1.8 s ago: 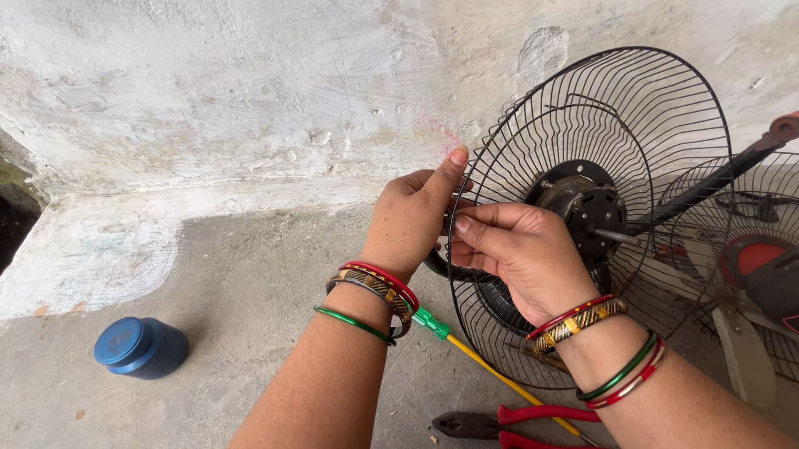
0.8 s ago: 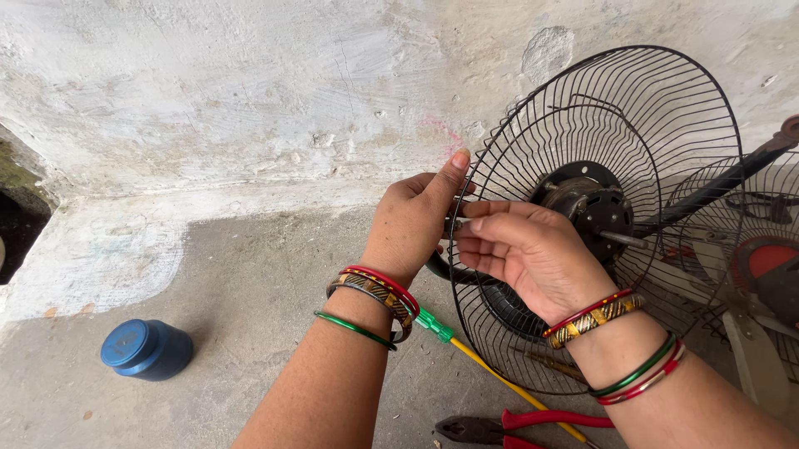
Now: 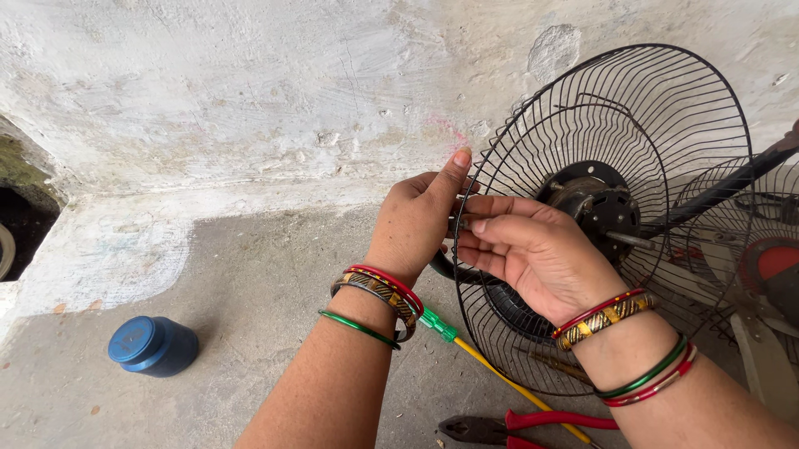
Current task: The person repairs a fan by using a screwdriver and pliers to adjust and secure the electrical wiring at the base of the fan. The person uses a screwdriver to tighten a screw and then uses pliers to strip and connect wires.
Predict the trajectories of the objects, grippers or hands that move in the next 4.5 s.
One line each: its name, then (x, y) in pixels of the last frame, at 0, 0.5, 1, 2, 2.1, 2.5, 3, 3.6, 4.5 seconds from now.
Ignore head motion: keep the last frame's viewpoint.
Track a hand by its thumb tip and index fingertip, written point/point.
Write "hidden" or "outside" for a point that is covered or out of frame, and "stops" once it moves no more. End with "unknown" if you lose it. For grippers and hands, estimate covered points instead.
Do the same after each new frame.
left hand: (464, 155)/(468, 191) (447, 150)/(467, 189) (431, 146)/(469, 188) (429, 147)/(468, 187) (430, 146)/(468, 186) (454, 159)/(466, 189) (468, 167)/(468, 212) (414, 166)/(481, 191) (443, 186)/(479, 220)
right hand: (484, 218)/(473, 215) (484, 213)/(470, 219) (482, 213)/(469, 217) (482, 229)/(468, 220) (455, 259)/(476, 221) (459, 259)/(464, 230) (477, 266)/(481, 264) (484, 264)/(491, 199) (495, 272)/(497, 209)

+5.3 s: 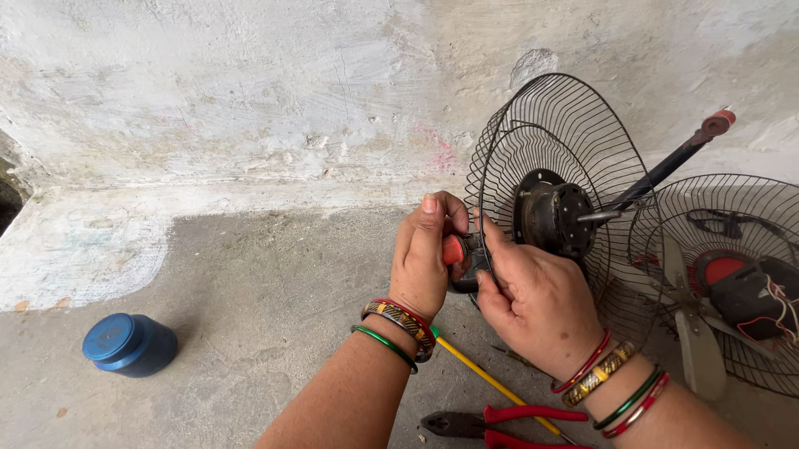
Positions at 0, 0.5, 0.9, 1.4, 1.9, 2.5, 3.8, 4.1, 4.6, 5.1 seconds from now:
black fan with wire guard and motor: (554, 218) (557, 221) (575, 243) (570, 239) (567, 242) (573, 233) (577, 232) (578, 232) (577, 234) (573, 236)
red-handled pliers: (488, 425) (488, 425) (488, 425) (480, 427) (441, 414) stops
flat metal washer: hidden outside outside outside outside hidden (777, 437) (780, 438) hidden hidden
left hand: (427, 193)/(464, 230) (421, 183)/(455, 226) (481, 205)/(448, 223) (466, 195)/(450, 216) (458, 195)/(451, 216) (461, 187)/(442, 216) (455, 189)/(439, 217) (458, 183)/(441, 217) (456, 183)/(439, 221) (452, 189)/(437, 217)
right hand: (482, 275)/(478, 205) (539, 291)/(520, 265) outside outside (549, 440)/(539, 430) outside (788, 434)/(792, 437) (797, 430)/outside (693, 445)/(691, 439) (674, 435)/(681, 424)

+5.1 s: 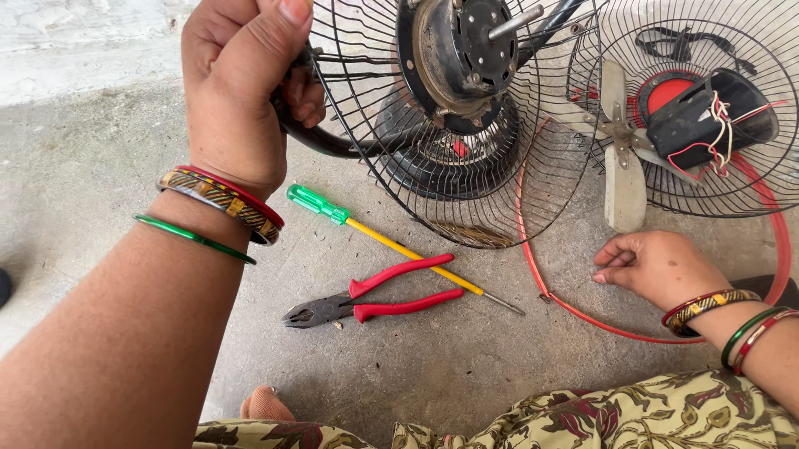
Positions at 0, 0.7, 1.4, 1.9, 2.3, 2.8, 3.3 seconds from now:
black fan with wire guard and motor: (463, 56) (463, 56) (461, 61) (442, 43) (445, 65) (440, 77) (456, 94)
small metal nut: (594, 277) (575, 270) stops
left hand: (292, 5)/(290, 57) (296, 9)/(288, 63) (312, 35)/(311, 75) (241, 33)/(318, 49) (285, 47)/(340, 49) (302, 71)/(349, 63) (269, 57)/(338, 63)
right hand: (596, 278)/(602, 267) (616, 284)/(608, 273) (538, 240)/(534, 224) (366, 62)/(375, 54) (362, 154)/(341, 44) (357, 122)/(312, 29) (345, 100)/(358, 71)

